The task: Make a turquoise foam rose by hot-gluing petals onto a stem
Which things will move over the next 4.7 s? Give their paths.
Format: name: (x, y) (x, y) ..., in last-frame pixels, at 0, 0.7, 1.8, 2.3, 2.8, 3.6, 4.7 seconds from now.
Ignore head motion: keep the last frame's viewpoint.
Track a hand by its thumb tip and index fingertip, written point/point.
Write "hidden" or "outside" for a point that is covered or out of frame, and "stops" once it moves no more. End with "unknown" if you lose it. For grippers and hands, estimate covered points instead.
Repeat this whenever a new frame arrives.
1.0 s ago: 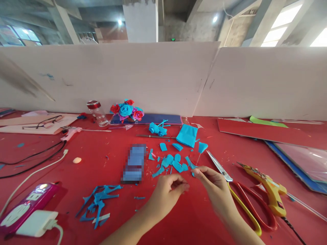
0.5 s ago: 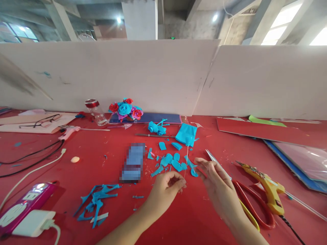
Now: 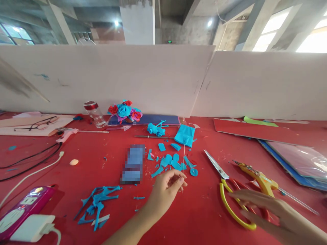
turquoise foam rose on a stem: (186, 141) (200, 156) (187, 170) (185, 168) (193, 160) (194, 170) (193, 169)
yellow hot glue gun: (262, 181) (262, 181) hidden hidden (266, 189) (245, 195) (234, 198)
left hand: (185, 177)/(186, 180) (181, 174)/(184, 171) (180, 174)/(185, 180) (179, 173)/(184, 179) (177, 174)/(185, 174) (175, 176)/(181, 174) (176, 178)/(181, 175)
right hand: (237, 206)/(225, 193) (183, 177)/(178, 180) unknown

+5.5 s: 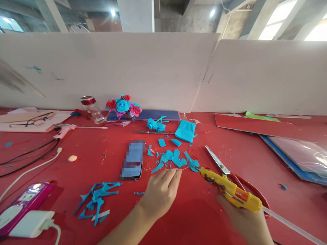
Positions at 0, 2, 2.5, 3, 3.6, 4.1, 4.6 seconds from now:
turquoise foam rose on a stem: (194, 165) (194, 161) (187, 155) (182, 151) (182, 152) (182, 153) (184, 155)
yellow hot glue gun: (232, 191) (255, 195) (280, 179) (272, 177) stops
turquoise foam petal: (183, 162) (183, 162) (183, 162) (183, 162) (186, 166) (184, 174) (186, 178)
left hand: (175, 176)/(182, 171) (175, 171)/(180, 169) (171, 165)/(175, 164) (166, 161)/(170, 160) (167, 162)/(170, 160) (167, 162)/(171, 160) (168, 164)/(172, 163)
right hand: (219, 191)/(224, 195) (231, 192)/(234, 189) (275, 188)/(270, 183) (256, 178)/(253, 174) (192, 170)/(182, 164) (187, 175)/(180, 169) (184, 172)/(183, 176)

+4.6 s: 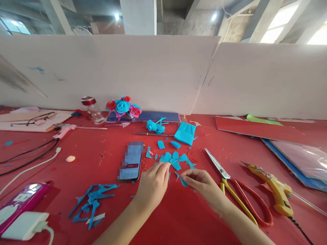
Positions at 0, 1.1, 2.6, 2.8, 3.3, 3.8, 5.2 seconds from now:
turquoise foam rose on a stem: (182, 159) (183, 155) (186, 158) (186, 158) (184, 157) (182, 157) (189, 171)
turquoise foam petal: (184, 182) (179, 177) (182, 177) (182, 177) (180, 174) (184, 175) (192, 173)
left hand: (166, 167)/(171, 166) (177, 173)/(182, 178) (177, 178)/(184, 182) (177, 178)/(183, 183) (175, 177)/(181, 179) (169, 173)/(174, 173) (168, 174)/(177, 173)
right hand: (182, 175)/(181, 180) (181, 174)/(181, 175) (182, 173)/(182, 176) (182, 173)/(182, 176) (181, 176)/(179, 176) (185, 175)/(184, 177) (198, 174)/(190, 172)

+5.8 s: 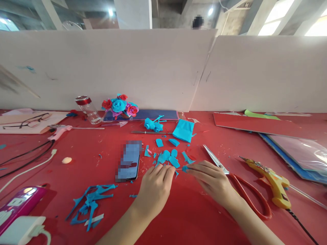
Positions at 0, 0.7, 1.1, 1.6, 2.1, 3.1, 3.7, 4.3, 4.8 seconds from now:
right hand: (195, 174)/(185, 172) (196, 175)/(186, 173) (197, 173)/(186, 171) (197, 174)/(186, 174) (196, 176)/(185, 176) (190, 174)/(185, 170) (189, 173)/(183, 170) (189, 173)/(184, 170) (192, 170)/(186, 168)

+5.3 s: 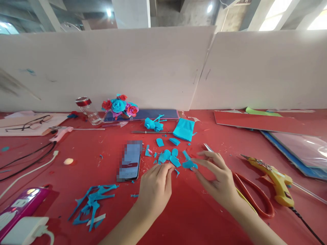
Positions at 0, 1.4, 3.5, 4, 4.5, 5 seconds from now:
turquoise foam rose on a stem: (188, 165) (187, 161) (190, 177) (189, 180) (188, 181) (192, 174)
yellow hot glue gun: (274, 176) (274, 176) hidden hidden (266, 188) (262, 188)
left hand: (169, 169)/(174, 170) (170, 168)/(174, 170) (174, 167)/(178, 173) (175, 170)/(178, 175) (176, 169)/(178, 175) (173, 169)/(178, 171)
right hand: (196, 167)/(192, 162) (255, 157)/(256, 158) unknown

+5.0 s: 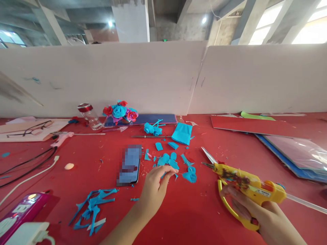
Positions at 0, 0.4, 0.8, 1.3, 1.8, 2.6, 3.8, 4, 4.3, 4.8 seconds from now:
turquoise foam rose on a stem: (190, 176) (189, 170) (188, 168) (188, 168) (188, 168) (185, 163) (185, 163) (175, 157) (169, 148) (170, 149)
yellow hot glue gun: (249, 185) (243, 195) (232, 198) (228, 198) (224, 197) (225, 199) (232, 197) (261, 188) (270, 176) (262, 177)
left hand: (171, 172)/(177, 174) (168, 174)/(175, 173) (169, 174)/(174, 174) (170, 174)/(175, 175) (170, 174)/(175, 175) (175, 173)/(175, 176) (175, 172)/(176, 176) (169, 167)/(170, 169) (163, 160)/(163, 162) (162, 161)/(163, 163)
right hand: (227, 188)/(238, 206) (221, 197)/(224, 195) (216, 199)/(214, 195) (216, 196)/(220, 207) (213, 196)/(216, 202) (211, 194)/(209, 191) (215, 192)/(215, 191) (236, 184)/(234, 188) (262, 183)/(260, 181) (223, 182)/(218, 181)

